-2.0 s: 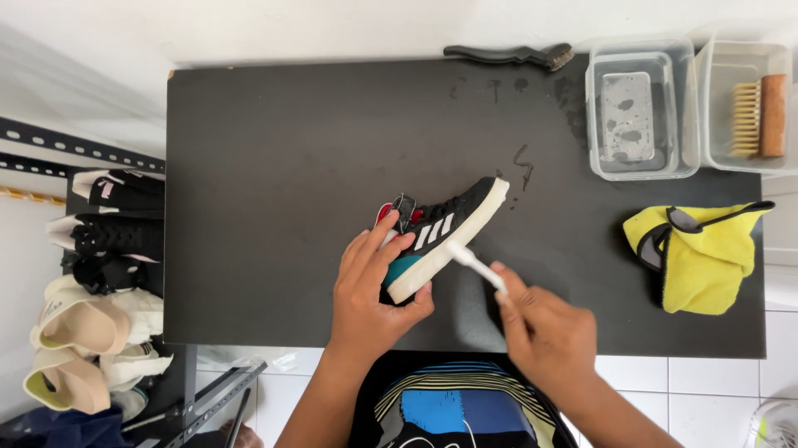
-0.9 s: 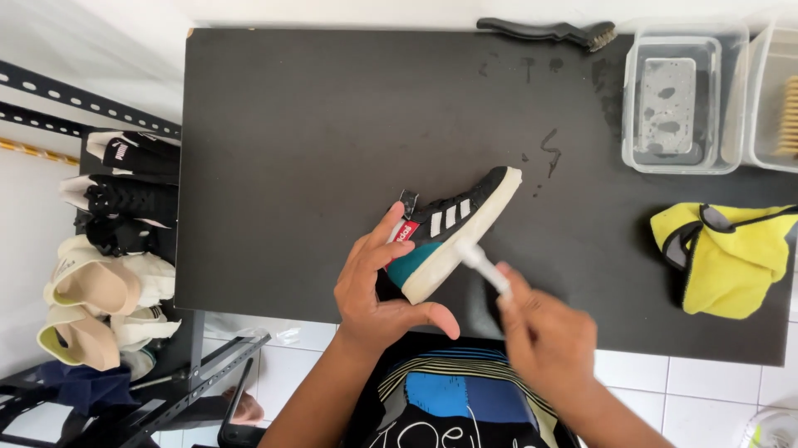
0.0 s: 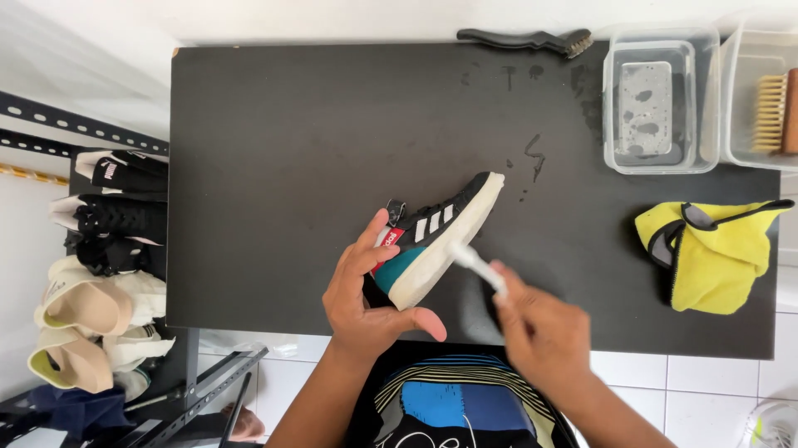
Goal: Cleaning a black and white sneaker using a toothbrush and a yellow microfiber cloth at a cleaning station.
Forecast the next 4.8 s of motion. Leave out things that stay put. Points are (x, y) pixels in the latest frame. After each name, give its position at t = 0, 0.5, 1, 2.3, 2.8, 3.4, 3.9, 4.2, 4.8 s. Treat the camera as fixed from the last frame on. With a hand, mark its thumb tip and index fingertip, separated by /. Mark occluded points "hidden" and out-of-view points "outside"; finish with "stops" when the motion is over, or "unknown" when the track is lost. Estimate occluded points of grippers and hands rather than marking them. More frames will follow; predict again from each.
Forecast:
white and green toothbrush: (491, 276) (486, 278) (478, 297) (508, 261) (504, 259) (517, 256) (539, 229) (536, 234) (539, 223)
left hand: (446, 337)/(393, 251) (448, 335)/(395, 251) (449, 337)/(396, 251) (451, 338)/(397, 253) (451, 335)/(398, 252) (454, 312)/(406, 248) (449, 301)/(413, 249) stops
right hand: (504, 299)/(493, 288) (500, 304)/(491, 275) (492, 322)/(485, 288) (519, 284)/(510, 261) (512, 284)/(509, 252) (529, 284)/(518, 264) (548, 258)/(544, 230) (545, 261)/(537, 232) (545, 249)/(543, 218)

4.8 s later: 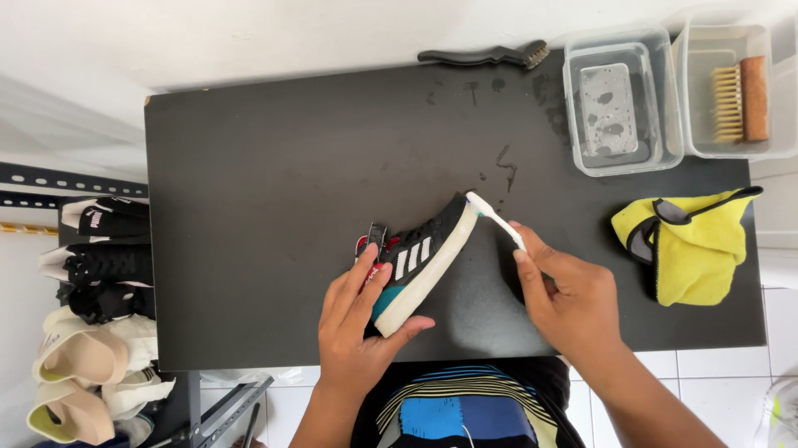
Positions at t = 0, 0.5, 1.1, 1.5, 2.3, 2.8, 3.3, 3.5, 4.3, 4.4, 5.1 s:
black and white sneaker: (414, 260) (429, 258) (432, 252) (434, 249) (432, 247) (432, 244) (430, 242) (430, 243) (419, 246) (420, 245) (413, 244)
white and green toothbrush: (512, 233) (503, 276) (487, 315) (498, 298) (465, 330) (488, 287) (497, 281) (469, 325) (496, 263) (482, 278) (491, 246)
left hand: (431, 317)/(388, 267) (456, 376)/(384, 282) (468, 351)/(397, 264) (472, 347)/(398, 257) (471, 346)/(400, 260) (473, 335)/(402, 260) (472, 336)/(401, 258) (469, 338)/(401, 258) (444, 327)/(397, 256) (443, 319)/(397, 254) (411, 296)/(387, 253)
right hand: (522, 259)/(516, 228) (520, 300)/(509, 269) (512, 326)/(498, 299) (517, 321)/(502, 299) (491, 346)/(477, 317) (511, 308)/(500, 287) (515, 301)/(509, 302) (493, 344)/(478, 330) (511, 280)/(507, 272) (496, 296)/(491, 269) (511, 264)/(512, 274)

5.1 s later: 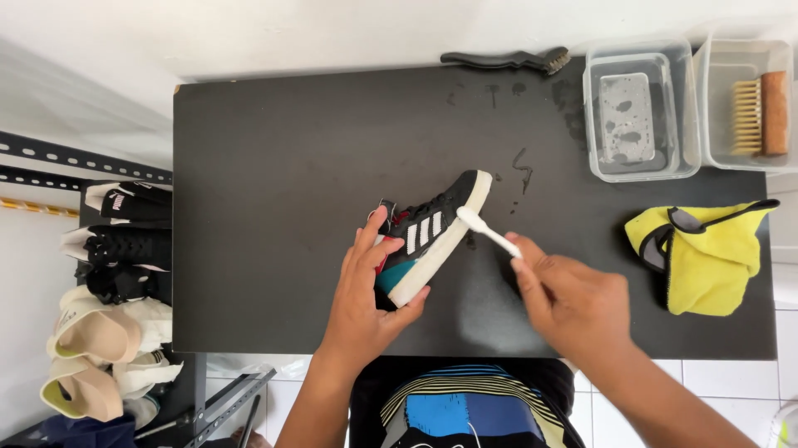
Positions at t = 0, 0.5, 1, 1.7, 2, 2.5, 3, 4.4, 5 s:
black and white sneaker: (428, 236) (428, 233) (430, 233) (430, 233) (429, 233) (429, 234) (426, 237) (451, 222) (442, 219)
white and green toothbrush: (505, 243) (508, 239) (518, 218) (513, 225) (524, 202) (508, 236) (502, 255) (494, 278) (501, 274)
left hand: (424, 288)/(403, 244) (425, 289)/(401, 241) (425, 287)/(408, 246) (425, 287)/(408, 246) (425, 287)/(407, 246) (424, 287)/(407, 246) (424, 285)/(371, 243) (454, 273)/(419, 222) (442, 282)/(421, 233)
right hand: (524, 261)/(524, 272) (523, 261)/(519, 249) (533, 238)/(547, 270) (526, 249)/(526, 262) (537, 227)/(534, 210) (521, 257)/(514, 238) (515, 279)/(510, 252) (512, 298)/(504, 294) (519, 285)/(508, 264)

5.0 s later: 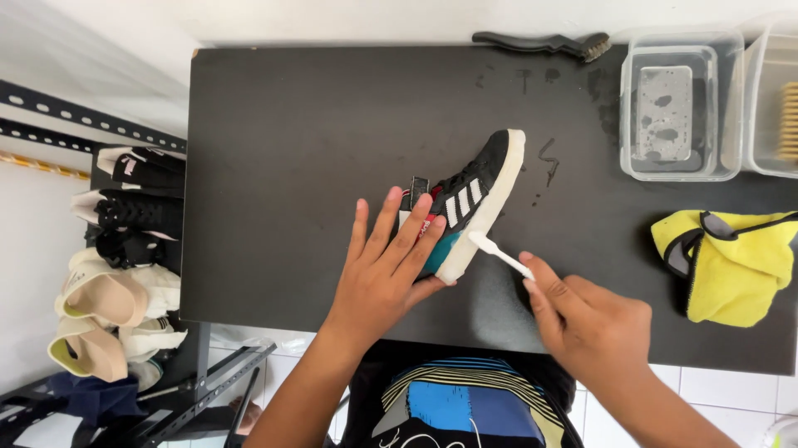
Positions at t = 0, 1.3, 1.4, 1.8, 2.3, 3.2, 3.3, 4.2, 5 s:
white and green toothbrush: (520, 268) (509, 268) (542, 234) (532, 233) (551, 207) (553, 216) (547, 222) (486, 279) (477, 282)
left hand: (457, 271)/(442, 219) (423, 269)/(433, 219) stops
right hand: (537, 280)/(529, 258) (522, 287)/(518, 257) (558, 253)/(548, 245) (543, 260)/(543, 230) (559, 238)/(545, 216) (563, 247)/(563, 223) (556, 251)/(559, 228) (502, 294)/(492, 272) (492, 297)/(487, 272)

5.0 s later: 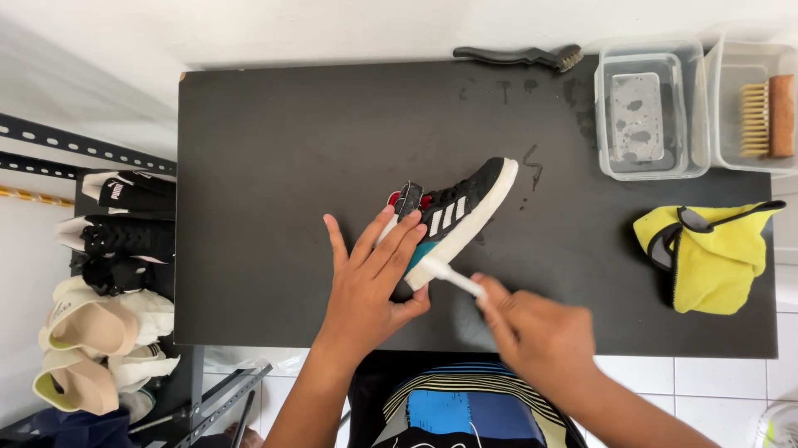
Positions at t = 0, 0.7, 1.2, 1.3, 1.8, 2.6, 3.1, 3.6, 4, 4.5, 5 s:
white and green toothbrush: (471, 286) (450, 306) (474, 283) (472, 288) (486, 272) (532, 217) (529, 226) (508, 252) (504, 259) (479, 276) (470, 285)
left hand: (423, 278)/(424, 226) (429, 294)/(422, 226) (419, 279)/(422, 227) stops
right hand: (486, 300)/(480, 276) (468, 317)/(460, 294) (488, 300)/(485, 279) (487, 303)/(481, 280) (497, 291)/(493, 268) (542, 242)/(534, 215) (536, 250)/(524, 226) (522, 275)/(514, 278) (515, 274)/(511, 255) (492, 290)/(491, 270) (484, 301)/(483, 278)

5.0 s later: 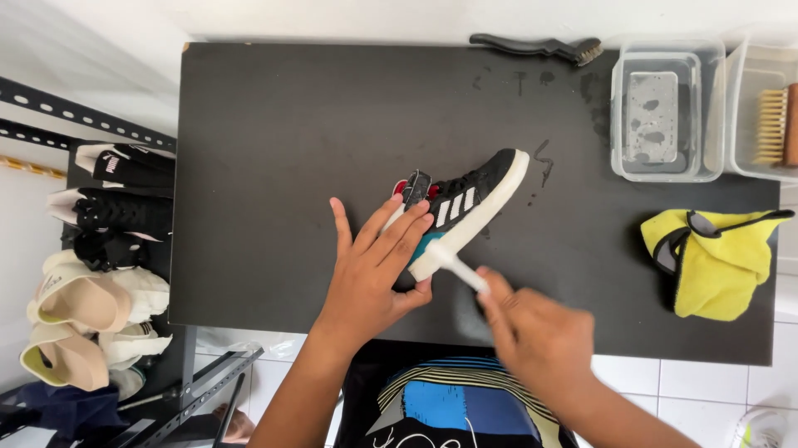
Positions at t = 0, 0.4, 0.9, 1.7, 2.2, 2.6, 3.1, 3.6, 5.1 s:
white and green toothbrush: (474, 279) (483, 274) (485, 285) outside (797, 168) (787, 166) (784, 163) (775, 165) (782, 148)
yellow microfiber cloth: (712, 260) (712, 260) (712, 260) (712, 260) (712, 260) (712, 260) (712, 260) (712, 260) (690, 243)
left hand: (426, 269)/(431, 216) (426, 267)/(431, 216) (431, 269)/(433, 217) (426, 270)/(435, 217) (427, 269)/(434, 215) (427, 270)/(435, 217) (427, 270)/(434, 216) (426, 271)/(432, 216) (429, 275)/(399, 203)
right hand: (487, 295)/(487, 272) (494, 291)/(493, 269) (496, 300)/(486, 291) (790, 206)/(787, 199) (788, 188)/(797, 177) (791, 176)/(787, 176) (786, 172)/(780, 175) (783, 175)/(771, 177) (653, 250)/(691, 209)

